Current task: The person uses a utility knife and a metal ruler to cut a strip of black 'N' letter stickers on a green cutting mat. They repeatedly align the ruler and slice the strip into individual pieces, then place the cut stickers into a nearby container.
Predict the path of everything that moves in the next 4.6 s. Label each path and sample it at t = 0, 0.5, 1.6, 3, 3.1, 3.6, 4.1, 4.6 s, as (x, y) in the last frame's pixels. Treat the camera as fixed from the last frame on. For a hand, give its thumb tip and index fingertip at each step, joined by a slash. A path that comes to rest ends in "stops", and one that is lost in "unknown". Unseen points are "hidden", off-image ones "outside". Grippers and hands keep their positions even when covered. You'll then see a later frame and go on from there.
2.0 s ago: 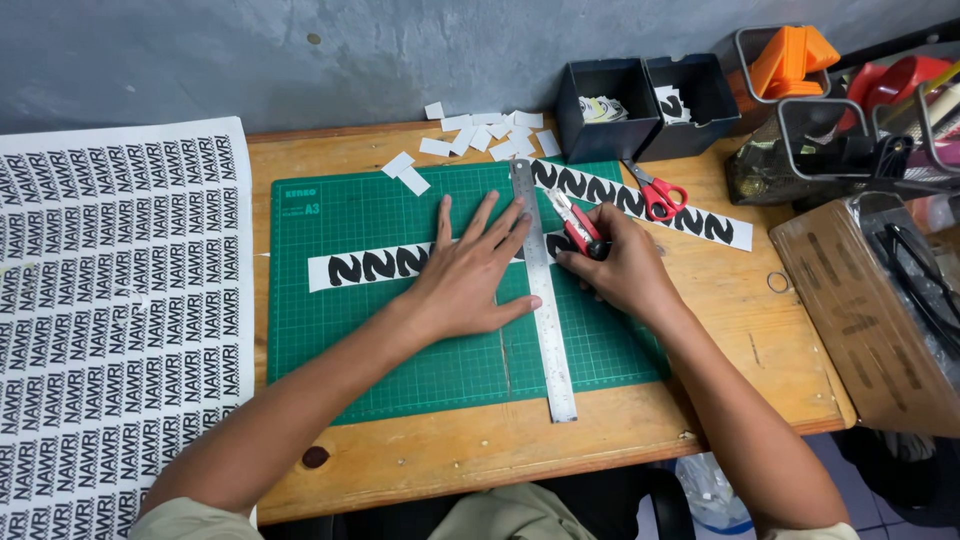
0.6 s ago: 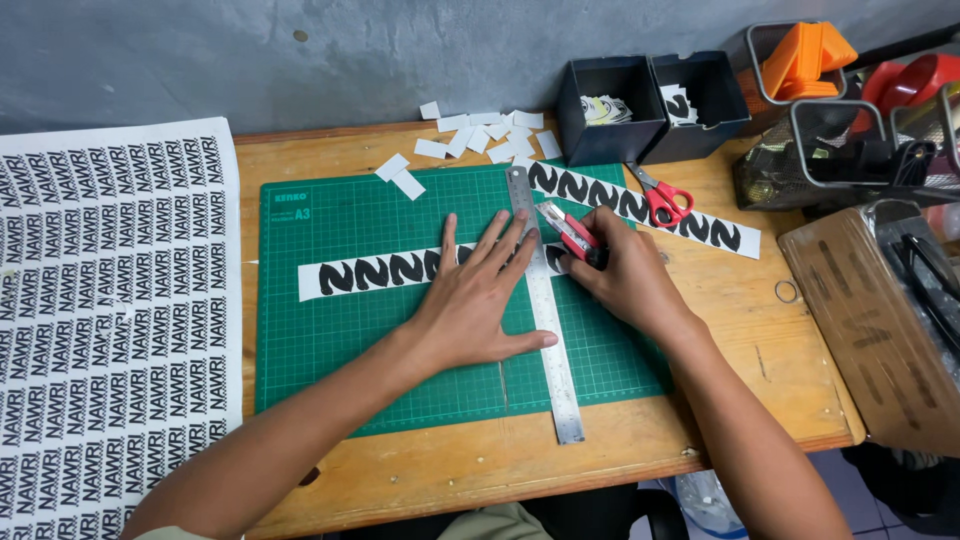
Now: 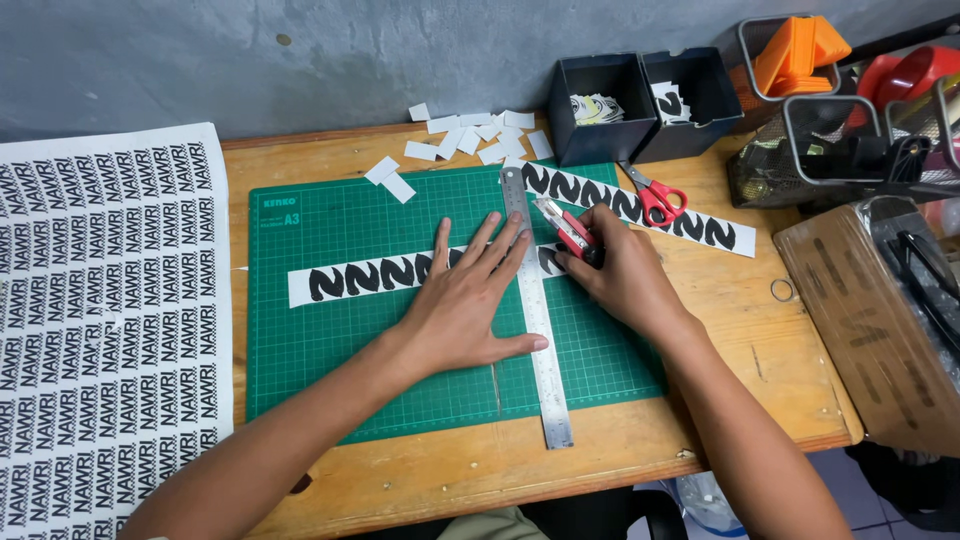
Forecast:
right hand: (568, 261)/(581, 236) (569, 259)/(582, 237) (567, 262)/(582, 242) (581, 246)/(598, 226) stops

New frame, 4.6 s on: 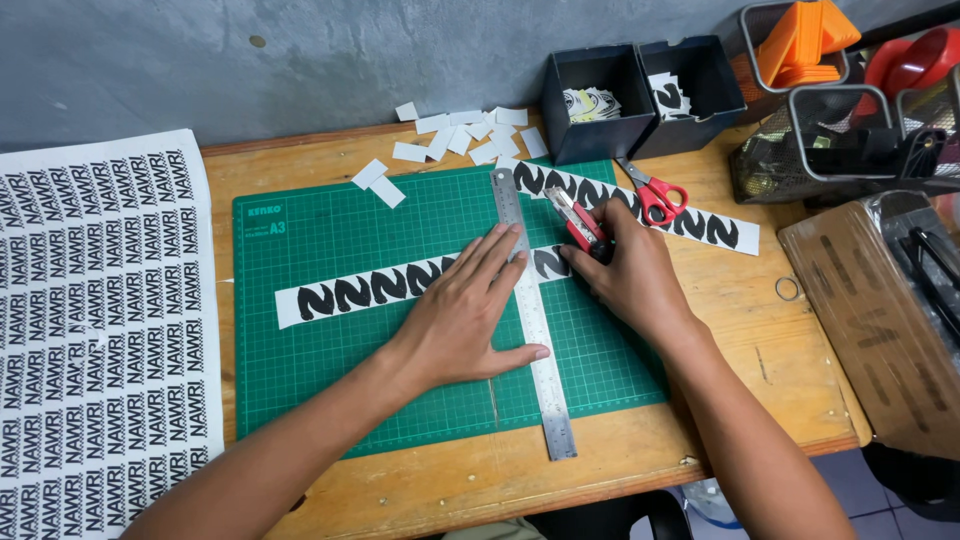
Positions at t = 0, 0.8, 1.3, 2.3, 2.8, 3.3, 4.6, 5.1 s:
red utility knife: (579, 222) (585, 221) (576, 249) (552, 295) (613, 308) (586, 289) (572, 283) (653, 213)
strip of black N stickers: (420, 283) (422, 282) (418, 284) (416, 285) (406, 286) (407, 287) (396, 276) (396, 276)
single N sticker: hidden hidden hidden (551, 261) (551, 261) (552, 263) (520, 230) (633, 141)
left hand: (552, 353)/(526, 259) (548, 343)/(525, 267) (548, 345)/(526, 274) (551, 354)/(528, 276) (550, 351)/(525, 273) (550, 352)/(528, 271) (496, 242)/(498, 238) (546, 289)/(555, 234)
right hand: (575, 250)/(593, 227) (572, 249)/(591, 226) (577, 273)/(577, 224) (578, 337)/(561, 275) (607, 336)/(610, 286) (584, 306)/(557, 242) (566, 283)/(537, 238) (639, 219)/(643, 156)

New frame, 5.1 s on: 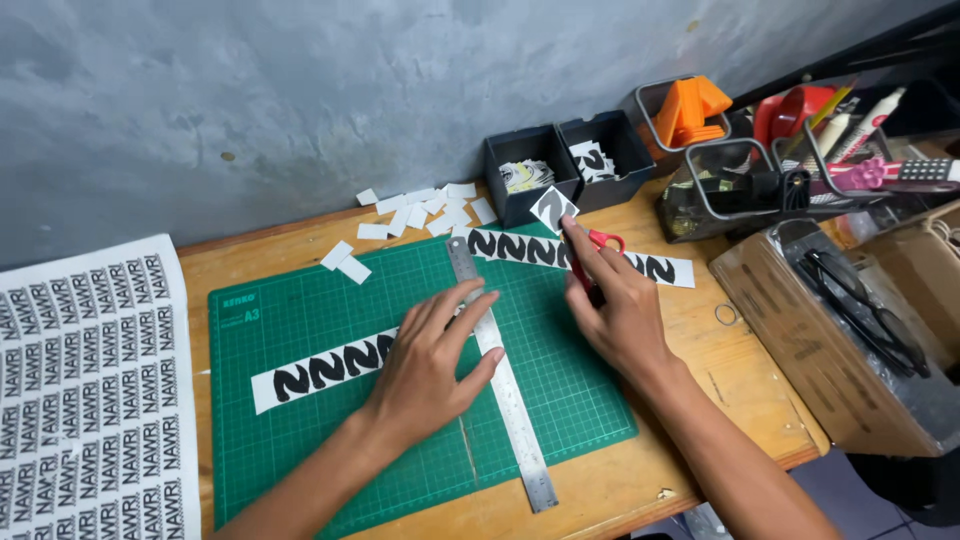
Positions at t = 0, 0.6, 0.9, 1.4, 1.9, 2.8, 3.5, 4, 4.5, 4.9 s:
metal ruler: (497, 364) (497, 364) (497, 364) (497, 364) (497, 364) (476, 368) (455, 382) (450, 380) (443, 378) (444, 386)
red utility knife: (581, 267) (606, 237) (610, 226) (610, 227) (544, 292) (493, 298) (471, 327) (473, 305) stops
strip of black N stickers: (367, 355) (367, 355) (367, 355) (367, 355) (360, 361) (353, 366) stops
single N sticker: (554, 208) (596, 170) (604, 164) (601, 157) hidden hidden hidden hidden hidden hidden
left hand: (497, 347)/(497, 296) (549, 269)/(583, 185) (571, 258)/(600, 175) (574, 249)/(593, 159) (461, 359)/(468, 297) (472, 393)/(445, 344) (462, 398)/(428, 337) (452, 402)/(427, 332) (455, 412)/(426, 325) (459, 416)/(422, 333)
right hand: (572, 273)/(562, 221) (597, 239)/(603, 184) (600, 232)/(605, 176) (600, 234)/(610, 172) (539, 314)/(533, 261) (481, 333)/(487, 273) (454, 365)/(453, 288) (455, 336)/(461, 271) stops

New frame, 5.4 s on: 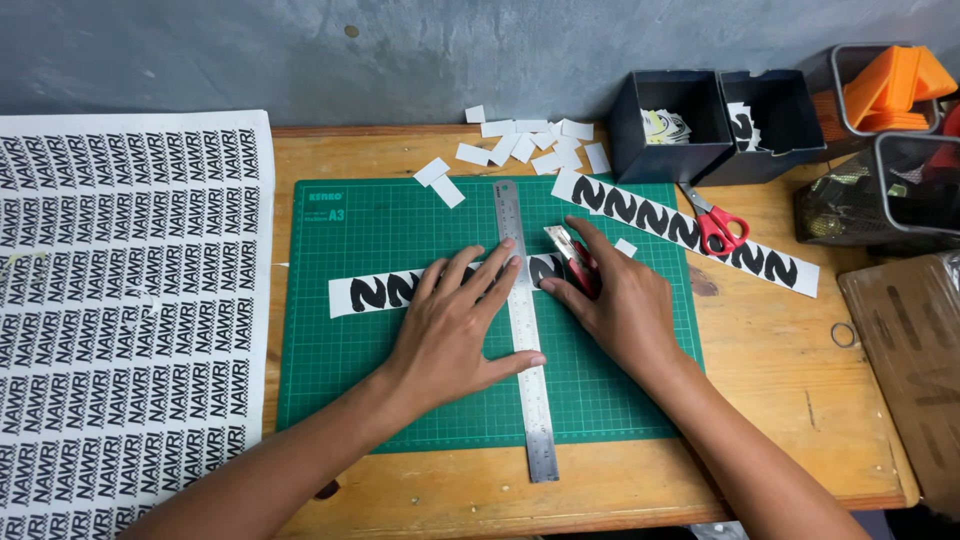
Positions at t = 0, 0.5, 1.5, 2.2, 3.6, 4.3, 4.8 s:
red utility knife: (574, 260) (575, 259) (574, 260) (574, 261) (588, 254) (590, 255) (556, 286)
right hand: (548, 285)/(570, 217) (548, 285)/(571, 217) (547, 285)/(569, 218) (548, 285)/(570, 218) (572, 276)/(586, 235) (573, 279)/(588, 235) (556, 319)/(560, 261)

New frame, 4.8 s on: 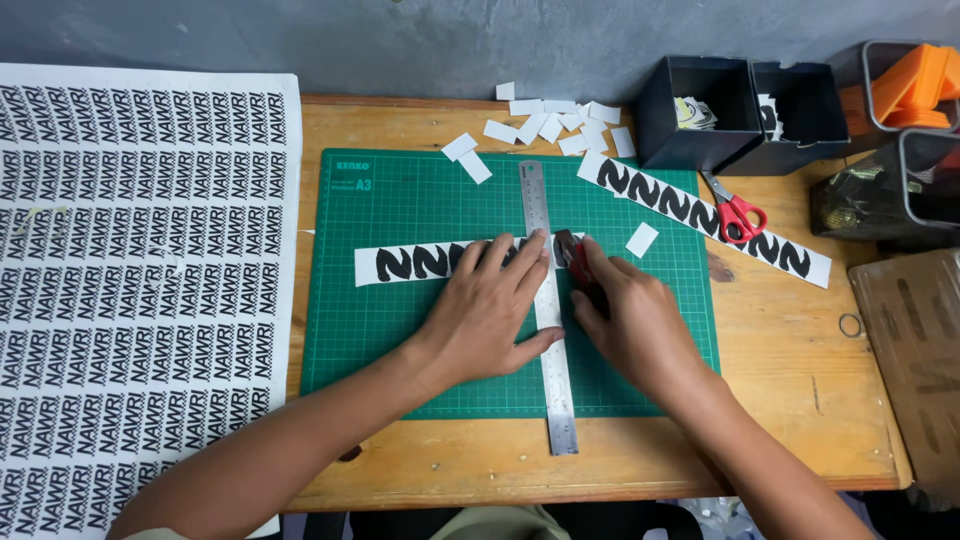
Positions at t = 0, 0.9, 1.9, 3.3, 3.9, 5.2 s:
red utility knife: (579, 267) (562, 276) (604, 320) (624, 289) (767, 204) (659, 250)
single N sticker: hidden hidden (574, 259) (595, 214) (779, 131) hidden
left hand: (558, 335)/(545, 261) (553, 333)/(537, 275) (556, 334)/(555, 255) (572, 319)/(593, 223) (709, 235)/(774, 144) (560, 302)/(575, 241)
right hand: (578, 298)/(584, 243) (580, 307)/(569, 244) (600, 348)/(609, 297) (623, 291)/(605, 230) (768, 214)/(776, 148) (656, 278)/(663, 213)

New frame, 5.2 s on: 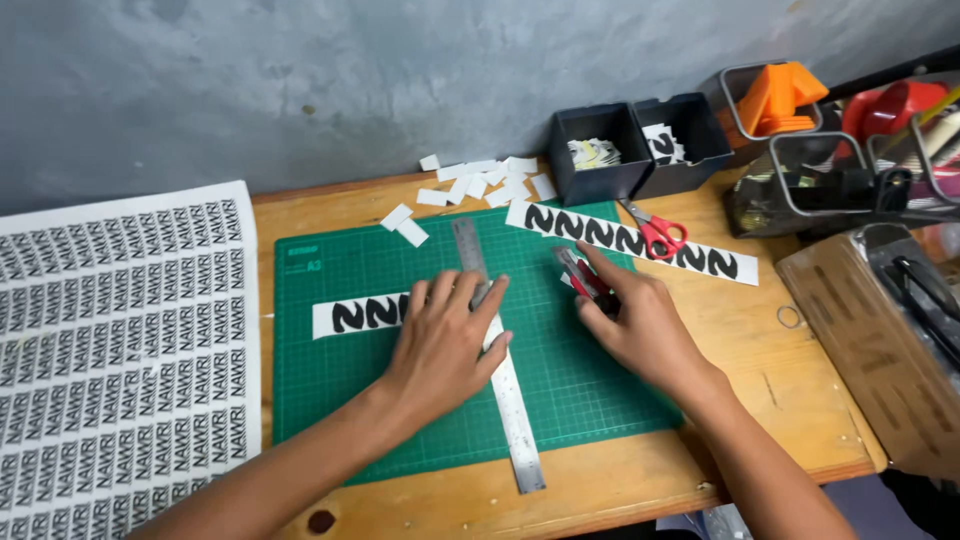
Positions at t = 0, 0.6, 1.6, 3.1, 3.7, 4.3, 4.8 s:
red utility knife: (582, 280) (523, 285) (523, 289) (528, 284) (535, 277) (533, 289) (507, 324)
strip of black N stickers: (399, 310) (416, 319) (422, 325) stops
left hand: (502, 343)/(504, 286) (519, 387)/(477, 304) (495, 401)/(476, 315) (493, 385)/(474, 308) (489, 390)/(474, 313) stops
right hand: (584, 307)/(580, 246) (523, 311)/(525, 260) (505, 322)/(522, 266) (512, 308)/(527, 259) (526, 300)/(539, 255) (535, 320)/(538, 263) (526, 359)/(511, 303)

